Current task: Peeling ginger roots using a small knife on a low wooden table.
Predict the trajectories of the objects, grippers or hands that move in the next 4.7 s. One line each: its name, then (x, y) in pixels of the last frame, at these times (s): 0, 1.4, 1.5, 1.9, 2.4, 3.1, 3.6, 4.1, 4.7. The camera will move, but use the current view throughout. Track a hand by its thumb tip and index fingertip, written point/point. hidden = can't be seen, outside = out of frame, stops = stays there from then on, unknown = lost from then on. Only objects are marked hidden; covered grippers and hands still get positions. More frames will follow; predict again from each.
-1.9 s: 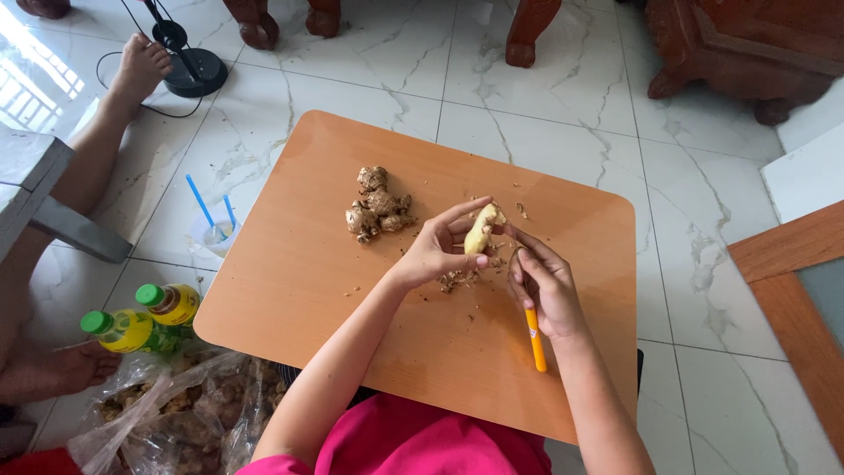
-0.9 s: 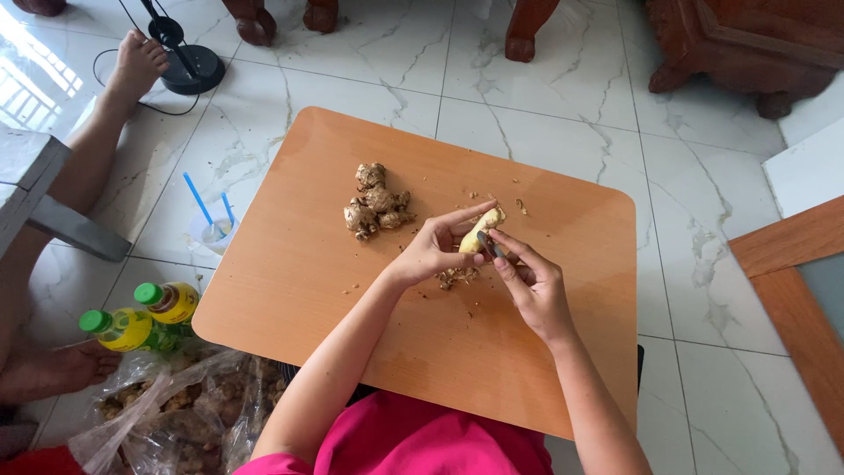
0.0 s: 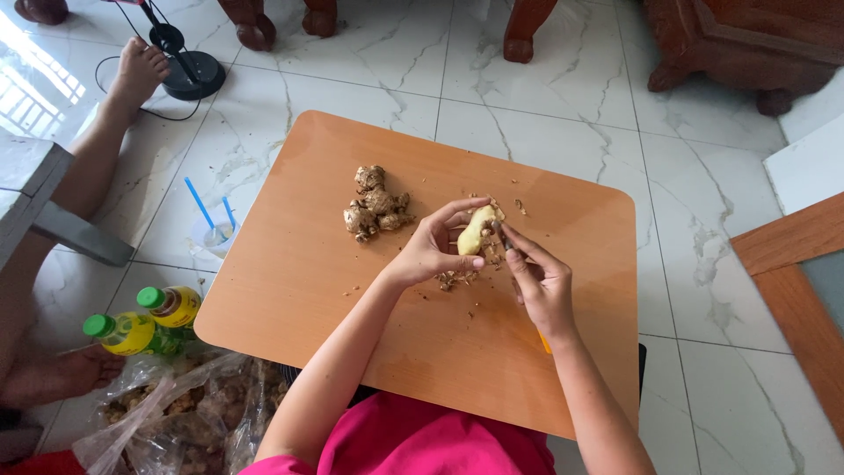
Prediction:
right hand: (510, 253)/(505, 227) (498, 265)/(490, 232) (498, 263)/(488, 231) (497, 263)/(488, 233) stops

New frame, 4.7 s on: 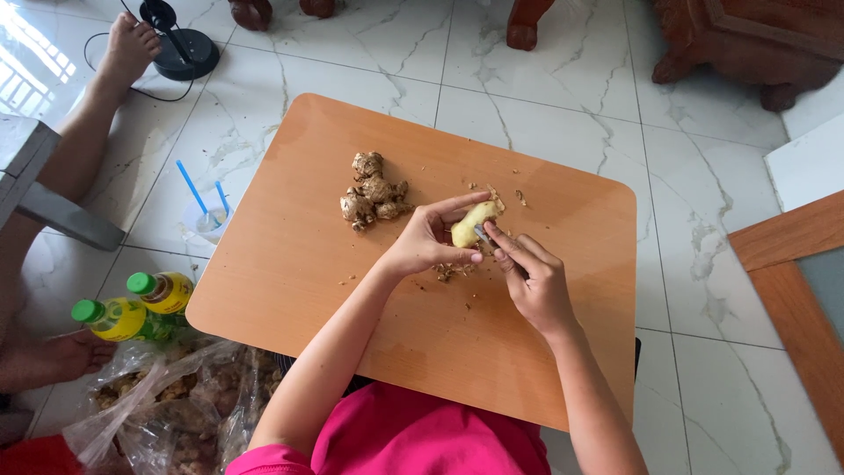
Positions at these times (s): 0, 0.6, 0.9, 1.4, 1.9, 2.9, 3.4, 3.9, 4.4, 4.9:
peeled pale yellow ginger piece: (472, 222) (471, 220) (472, 222) (473, 223) (471, 220) (471, 223) (468, 221) (468, 215) (447, 198) (446, 195)
small knife with orange handle: (516, 268) (516, 266) (518, 267) (520, 265) (519, 268) (520, 266) (515, 269) (525, 281) stops
left hand: (484, 264)/(488, 191) (483, 261)/(487, 190) (483, 262)/(489, 192) (482, 262)/(487, 190) (483, 260)/(487, 189) (483, 262)/(487, 189) (482, 261)/(482, 188) (482, 254)/(481, 179) (426, 182)/(461, 172) (424, 177)/(461, 169)
right hand: (498, 253)/(484, 226) (498, 252)/(481, 225) (500, 252)/(483, 228) (497, 256)/(482, 229) (498, 251)/(481, 227) (497, 253)/(481, 230) (495, 251)/(478, 225) (510, 244)/(497, 217) (516, 244)/(510, 209) (514, 240)/(510, 207)

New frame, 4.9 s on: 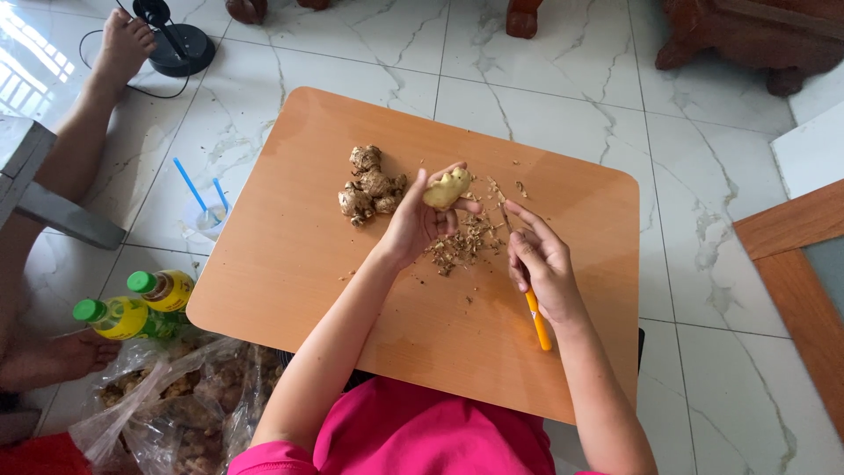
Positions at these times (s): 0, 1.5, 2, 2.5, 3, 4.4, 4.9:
peeled pale yellow ginger piece: (447, 189) (463, 196) (470, 196) (472, 202) (467, 207) (478, 225) (479, 225)
left hand: (424, 170)/(462, 161) (483, 221)/(456, 146) (480, 229)/(462, 160) (470, 209)/(470, 173) (477, 225)/(472, 184) (482, 244)/(472, 209) (481, 244)/(472, 211)
right hand: (516, 234)/(512, 201) (512, 232)/(516, 220) (500, 240)/(502, 208) (502, 240)/(504, 204) (494, 244)/(489, 211) (489, 253)/(498, 205) (487, 253)/(495, 209)

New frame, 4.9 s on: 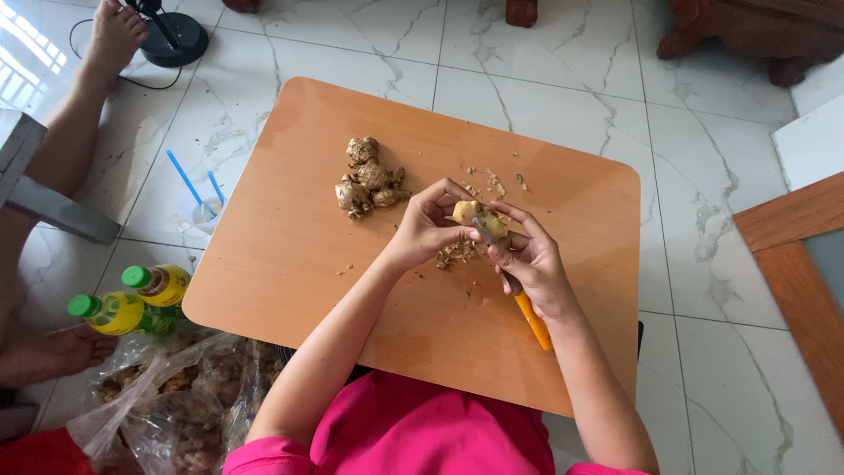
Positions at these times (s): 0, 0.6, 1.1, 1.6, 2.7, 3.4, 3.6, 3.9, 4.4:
right hand: (487, 246)/(496, 201) (490, 244)/(499, 199) (491, 240)/(500, 195) (490, 242)/(497, 206) (496, 242)/(492, 212) stops

